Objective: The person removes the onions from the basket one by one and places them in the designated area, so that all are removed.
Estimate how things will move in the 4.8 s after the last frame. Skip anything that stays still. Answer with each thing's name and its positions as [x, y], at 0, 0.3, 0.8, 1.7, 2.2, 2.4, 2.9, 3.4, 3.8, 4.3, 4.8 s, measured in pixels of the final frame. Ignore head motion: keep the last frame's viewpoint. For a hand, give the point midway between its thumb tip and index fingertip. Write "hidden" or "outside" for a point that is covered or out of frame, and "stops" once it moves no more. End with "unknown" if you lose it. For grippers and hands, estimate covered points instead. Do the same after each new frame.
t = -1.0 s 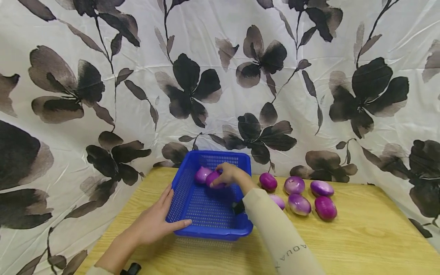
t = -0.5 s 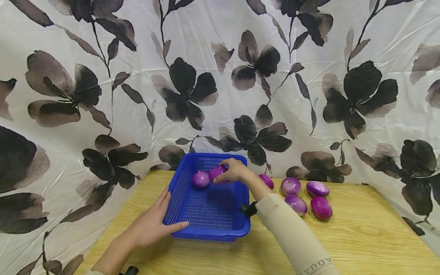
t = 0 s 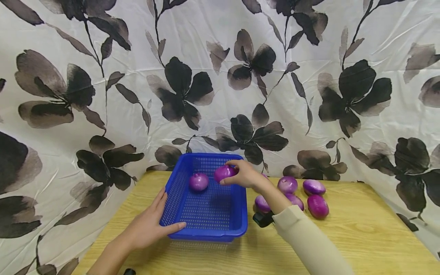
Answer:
dark purple onion: [225, 175] [232, 176] [247, 182] [269, 204] [268, 220] [268, 225] [268, 230] stops
right hand: [217, 173] [223, 174] [237, 180] [259, 203] [260, 218] [259, 223] [259, 228] [260, 227] [264, 220] [262, 205] [235, 186]

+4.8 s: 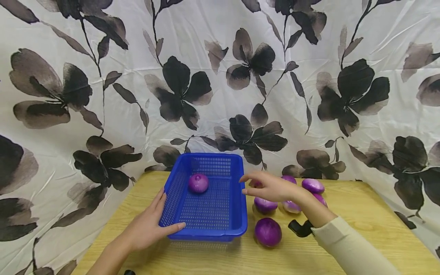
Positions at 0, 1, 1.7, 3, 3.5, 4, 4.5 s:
light purple onion: [198, 183] [198, 183] [197, 182] [214, 179] [242, 187] [271, 200] [298, 223]
right hand: [235, 186] [195, 172] [191, 182] [209, 178] [235, 185] [264, 198] [289, 220]

